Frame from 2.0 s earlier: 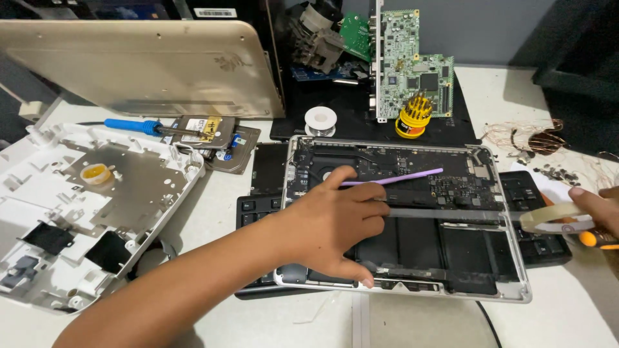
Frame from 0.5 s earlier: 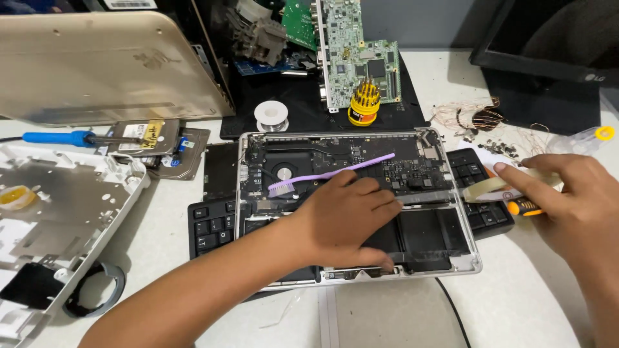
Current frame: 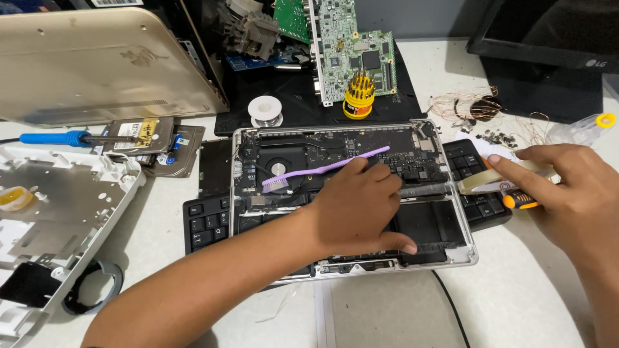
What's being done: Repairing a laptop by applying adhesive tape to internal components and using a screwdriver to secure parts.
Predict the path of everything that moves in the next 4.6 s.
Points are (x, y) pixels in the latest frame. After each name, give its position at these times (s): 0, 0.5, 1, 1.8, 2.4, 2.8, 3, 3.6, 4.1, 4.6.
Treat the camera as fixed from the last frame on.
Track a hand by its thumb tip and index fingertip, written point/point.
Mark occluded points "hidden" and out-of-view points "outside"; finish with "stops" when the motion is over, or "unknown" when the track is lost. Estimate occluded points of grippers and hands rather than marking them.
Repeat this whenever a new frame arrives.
roll of clear adhesive tape: (505, 180) (501, 175) (506, 178) (505, 171) (502, 185) (514, 176) (519, 171) (515, 171) (509, 184) (509, 191)
orange and black screwdriver: (519, 201) (557, 179) (561, 184) (556, 172) (548, 196) (563, 184) (574, 175) (560, 171) (556, 169) outside
left hand: (417, 251)/(377, 209) (411, 247)/(406, 197) (418, 241)/(425, 192) (437, 236)/(448, 191) (437, 229)/(454, 192) (438, 237)/(456, 192) (441, 233)/(457, 193) (466, 193)/(460, 179) (462, 178)/(450, 184) (466, 197)/(463, 187)
right hand: (516, 166)/(494, 155) (525, 180)/(520, 141) (529, 181)/(523, 145) (520, 177)/(514, 148) (554, 196)/(518, 148) (572, 182)/(558, 125) (549, 168)/(562, 138) (540, 167)/(549, 135) (535, 172)/(540, 139) (587, 150)/(585, 135)

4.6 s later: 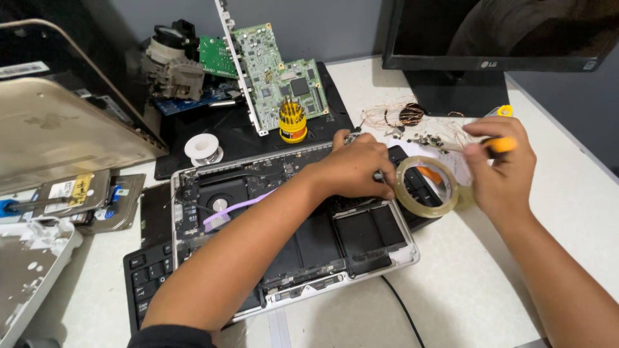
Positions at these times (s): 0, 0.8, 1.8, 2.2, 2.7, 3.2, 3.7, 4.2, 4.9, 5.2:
roll of clear adhesive tape: (427, 187) (424, 194) (434, 169) (433, 169) (436, 167) (440, 165) (442, 165) (444, 164) (447, 169) (445, 162)
orange and black screwdriver: (495, 146) (435, 162) (464, 164) (468, 169) (513, 168) (477, 195) (438, 204) (437, 196) (427, 200) (428, 198)
left hand: (392, 198)/(391, 190) (394, 194)/(392, 186) (388, 197)/(390, 191) (388, 197)/(397, 176) (395, 177)/(419, 191) (376, 188)/(404, 190) (376, 187)/(398, 186) (378, 187)/(402, 186) (389, 192)/(403, 193) (395, 193)/(412, 186)
right hand: (469, 143)/(469, 129) (422, 157)/(416, 157) (460, 158)/(441, 144) (466, 155)/(442, 143) (469, 174)/(488, 131) (461, 216)/(473, 175) (421, 223)/(431, 195) (417, 205)/(430, 188) (408, 199)/(416, 190) (408, 199)/(417, 190)

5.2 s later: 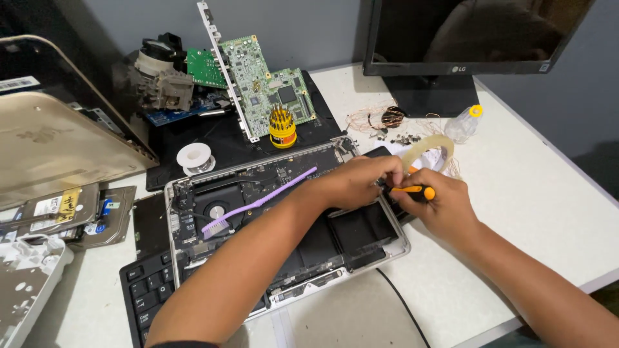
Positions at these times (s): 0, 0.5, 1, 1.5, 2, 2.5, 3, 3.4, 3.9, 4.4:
roll of clear adhesive tape: (426, 158) (417, 160) (419, 152) (417, 176) (440, 237) (452, 247) stops
orange and black screwdriver: (413, 191) (458, 183) (409, 198) (454, 195) (439, 260) (438, 209) (418, 175) (425, 171) (429, 168) (415, 189)
left hand: (382, 189)/(397, 182) (367, 188)/(399, 182) (366, 189)/(401, 179) (368, 189)/(401, 154) (375, 193)/(383, 175) (366, 194)/(373, 194) (372, 202)/(376, 198) (378, 192)/(380, 191) (376, 190)/(384, 200) (386, 159)/(385, 171)
right hand: (395, 194)/(402, 185) (428, 177)/(428, 176) (409, 189)/(396, 190) (428, 206)/(423, 205) (448, 266)/(406, 267) (416, 223)/(411, 222) (403, 175)/(395, 166) (404, 167)/(401, 162) (408, 161)/(405, 158) (406, 181)/(395, 176)

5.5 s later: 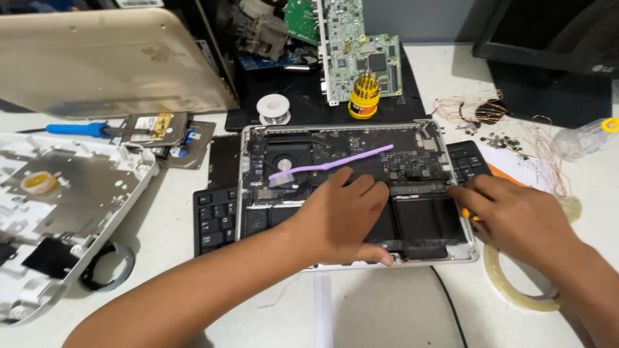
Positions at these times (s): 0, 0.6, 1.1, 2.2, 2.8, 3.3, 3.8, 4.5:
orange and black screwdriver: (470, 214) (436, 218) (428, 222) (431, 218) (429, 219) (426, 218) (430, 223) (426, 219)
left hand: (396, 264)/(357, 214) (320, 274)/(310, 208) (321, 273)/(302, 197) (305, 266)/(303, 199) (323, 251)/(313, 189) (340, 244)/(328, 188) (399, 261)/(383, 204) (395, 266)/(372, 213)
right hand: (484, 220)/(455, 189) (435, 218)/(401, 200) (430, 220)/(391, 195) (423, 207)/(397, 196) (424, 209)/(399, 195) (421, 207)/(397, 194) (423, 210)/(401, 195) (429, 218)/(405, 194)

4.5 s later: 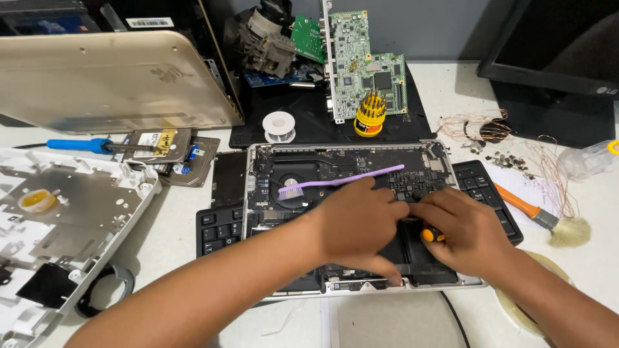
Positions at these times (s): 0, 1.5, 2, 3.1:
left hand: (402, 284)/(378, 228) (345, 268)/(332, 211) (346, 261)/(348, 211) (334, 274)/(345, 210)
right hand: (435, 234)/(411, 209) (393, 240)/(390, 210) stops

